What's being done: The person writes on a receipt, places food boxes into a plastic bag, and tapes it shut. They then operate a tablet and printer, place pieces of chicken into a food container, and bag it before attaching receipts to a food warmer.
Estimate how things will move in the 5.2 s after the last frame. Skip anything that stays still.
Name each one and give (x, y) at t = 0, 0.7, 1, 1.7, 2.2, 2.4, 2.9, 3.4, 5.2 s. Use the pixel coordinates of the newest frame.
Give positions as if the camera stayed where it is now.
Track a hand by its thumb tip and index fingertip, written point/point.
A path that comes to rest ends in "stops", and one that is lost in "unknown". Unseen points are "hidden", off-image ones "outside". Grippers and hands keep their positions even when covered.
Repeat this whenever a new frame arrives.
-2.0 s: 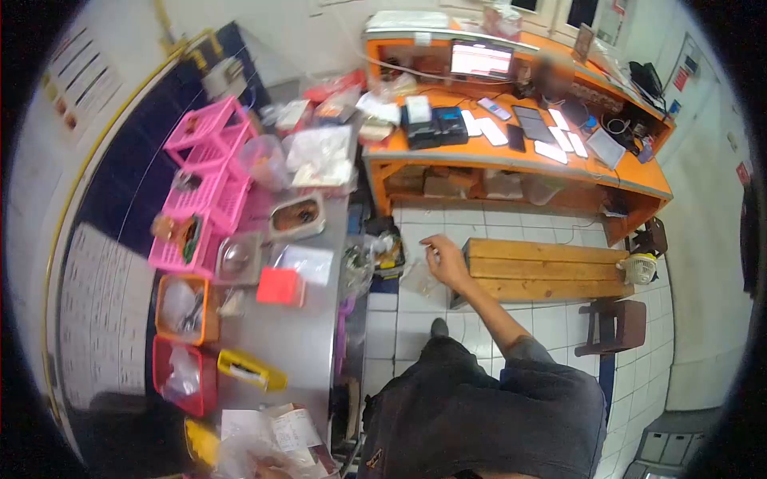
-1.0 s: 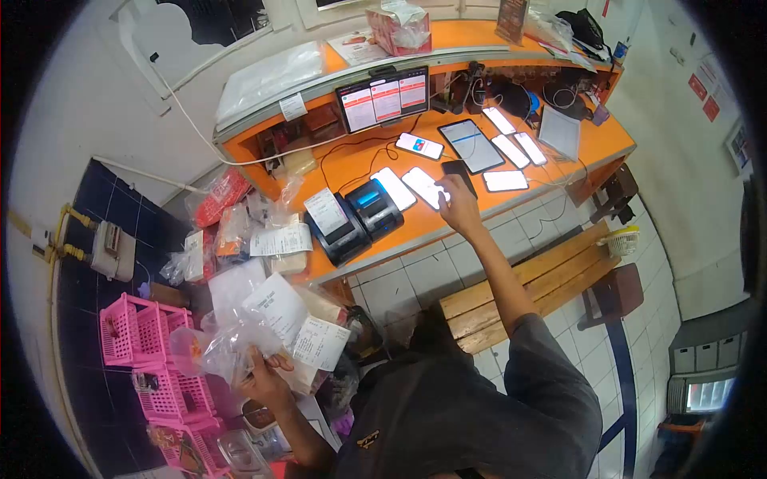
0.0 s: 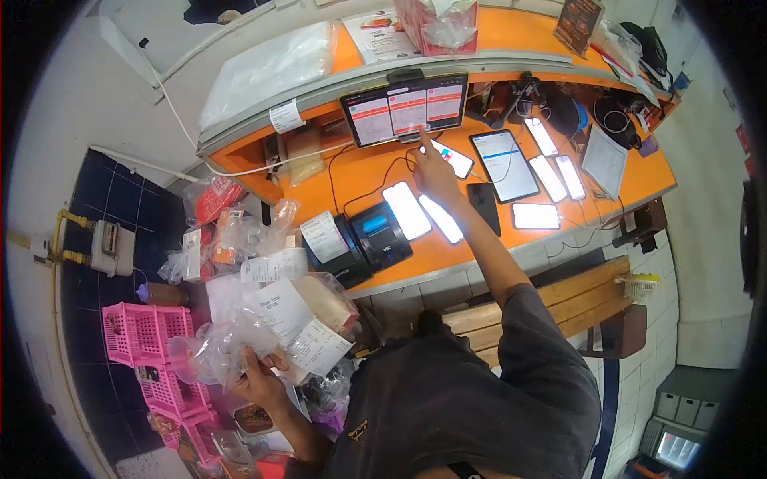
clear plastic bag with food box, green-banded packet and receipts: (297, 327) (266, 300) (245, 230) outside outside outside outside (414, 3) (402, 1)
bagged red and white food boxes: (439, 24) (439, 24) (439, 24) (440, 2) (476, 4) (476, 5) (488, 13) stops
left hand: (240, 345)/(242, 345) (223, 296)/(213, 284) (182, 204)/(182, 191) outside outside outside outside outside outside
right hand: (419, 163)/(415, 153) (468, 172)/(470, 154) (483, 96)/(492, 73) (439, 23)/outside (522, 6)/(545, 3) outside outside outside (478, 60)/(483, 49)

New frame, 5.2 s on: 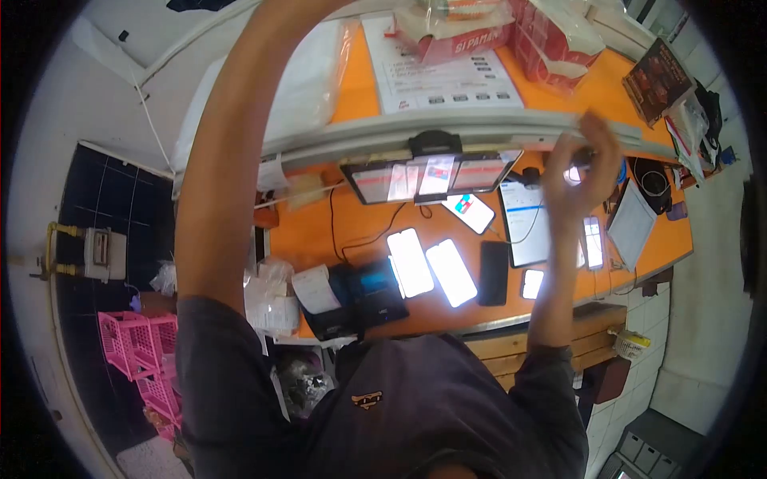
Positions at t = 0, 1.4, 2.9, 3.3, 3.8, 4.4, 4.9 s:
clear plastic bag with food box, green-banded packet and receipts: (453, 26) (420, 151) stops
left hand: outside (257, 409)/(265, 407) (265, 443)/(271, 440) (268, 441)/(275, 440) (274, 441)/(281, 439) stops
right hand: (546, 152)/(560, 143) (454, 286)/(482, 270) (424, 206)/(434, 184) (434, 202)/(437, 181) (438, 225)/(440, 211) (391, 297)/(396, 282) (390, 310)/(395, 295)

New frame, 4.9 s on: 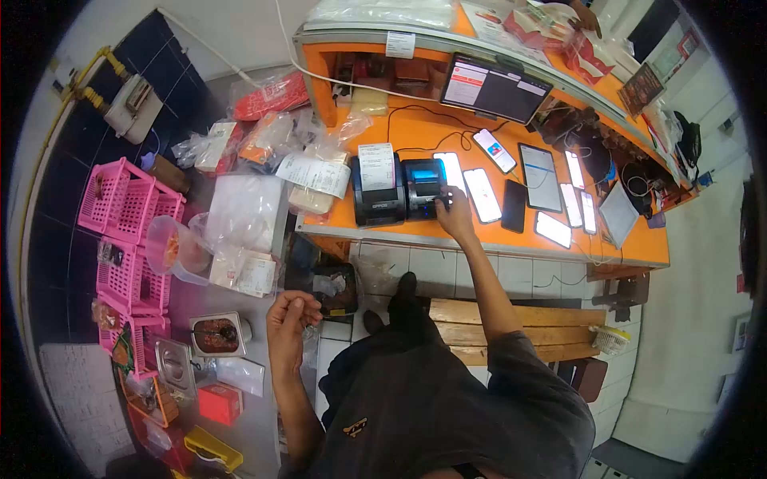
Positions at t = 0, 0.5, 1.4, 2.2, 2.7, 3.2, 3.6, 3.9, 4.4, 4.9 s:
white printed order receipt: (376, 166) (376, 166) (378, 172) (418, 211) (335, 457) outside outside outside outside hidden
left hand: (298, 296)/(307, 295) (290, 303)/(300, 302) (374, 251)/(367, 227) (375, 251)/(367, 221) (347, 471)/(339, 461) outside outside outside unknown
right hand: (438, 198)/(445, 185) (441, 212)/(448, 200) (377, 179)/(383, 164) (455, 238)/(442, 231) (329, 468)/(321, 461) outside outside outside unknown

